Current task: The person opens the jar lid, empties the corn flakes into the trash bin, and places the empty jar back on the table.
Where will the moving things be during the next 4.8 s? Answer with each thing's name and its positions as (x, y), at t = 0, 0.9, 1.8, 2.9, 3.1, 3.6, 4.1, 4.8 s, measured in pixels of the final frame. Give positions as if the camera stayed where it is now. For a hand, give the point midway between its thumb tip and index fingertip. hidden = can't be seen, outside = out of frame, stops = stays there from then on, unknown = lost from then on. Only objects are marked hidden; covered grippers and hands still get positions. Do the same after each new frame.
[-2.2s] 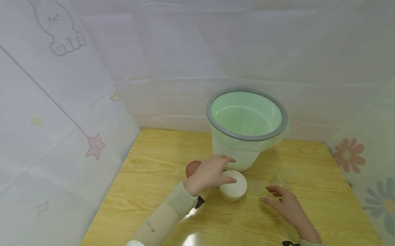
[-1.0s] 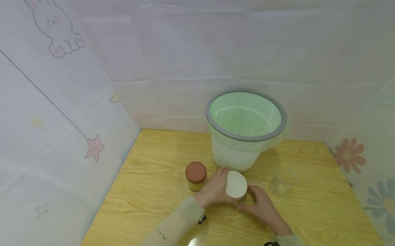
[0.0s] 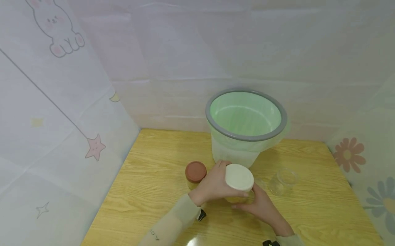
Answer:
white round jar lid: (239, 178) (238, 173) (233, 176) (230, 174) (230, 173) (230, 172) (230, 170) (234, 162)
clear plastic jar: (238, 191) (237, 187) (233, 190) (232, 187) (232, 187) (233, 186) (232, 184) (234, 175)
left hand: (244, 180) (243, 177) (241, 180) (240, 176) (240, 176) (240, 174) (240, 172) (243, 163)
right hand: (241, 192) (239, 183) (233, 189) (229, 183) (229, 183) (229, 181) (229, 179) (234, 170)

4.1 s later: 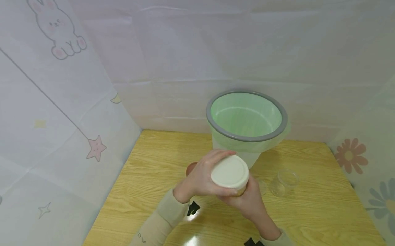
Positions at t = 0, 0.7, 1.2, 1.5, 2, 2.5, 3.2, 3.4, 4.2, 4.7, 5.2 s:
white round jar lid: (230, 172) (234, 163) (229, 163) (228, 167) (230, 165) (230, 164) (235, 163) (238, 162) (230, 166) (237, 162) (228, 168)
clear plastic jar: (233, 185) (234, 176) (231, 176) (229, 179) (231, 178) (231, 177) (235, 176) (238, 175) (232, 179) (238, 175) (230, 180)
left hand: (240, 173) (243, 164) (236, 161) (231, 166) (235, 168) (231, 166) (233, 168) (230, 166) (234, 169) (228, 166) (232, 168)
right hand: (229, 181) (234, 171) (233, 170) (231, 174) (233, 171) (234, 172) (237, 170) (237, 169) (233, 173) (237, 169) (230, 175)

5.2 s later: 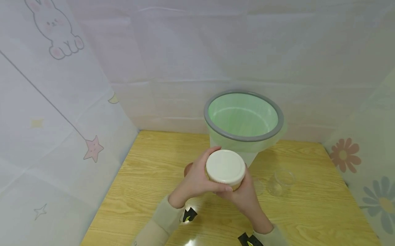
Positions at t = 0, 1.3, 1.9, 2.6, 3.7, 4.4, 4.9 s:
white round jar lid: (225, 167) (227, 166) (235, 162) (228, 166) (226, 168) (223, 170) (222, 168)
clear plastic jar: (227, 180) (229, 178) (235, 175) (230, 179) (227, 180) stops
right hand: (227, 174) (230, 173) (235, 169) (232, 173) (229, 174) (226, 176) (225, 179)

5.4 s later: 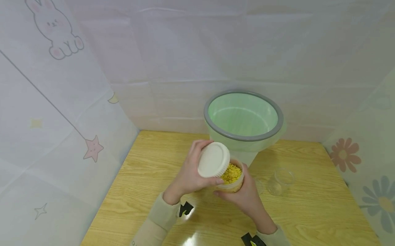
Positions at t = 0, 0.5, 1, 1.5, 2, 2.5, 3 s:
clear plastic jar: (230, 178) (233, 171) (244, 165) (267, 154) (287, 138) (292, 122) (286, 117)
yellow corn flakes: (231, 174) (233, 170) (244, 165) (267, 154) (287, 138) (295, 125) (286, 123)
left hand: (223, 162) (218, 160) (214, 160) (215, 164) (217, 166) stops
right hand: (226, 177) (233, 173) (245, 168) (269, 157) (289, 141) (296, 123) (290, 119)

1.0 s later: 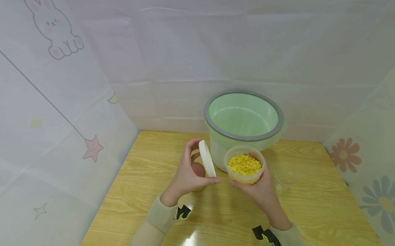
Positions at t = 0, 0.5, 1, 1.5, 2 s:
clear plastic jar: (244, 165) (267, 155) (288, 138) (293, 122) (287, 118)
yellow corn flakes: (244, 165) (267, 154) (288, 139) (295, 126) (287, 123)
right hand: (245, 168) (269, 158) (290, 141) (297, 124) (290, 119)

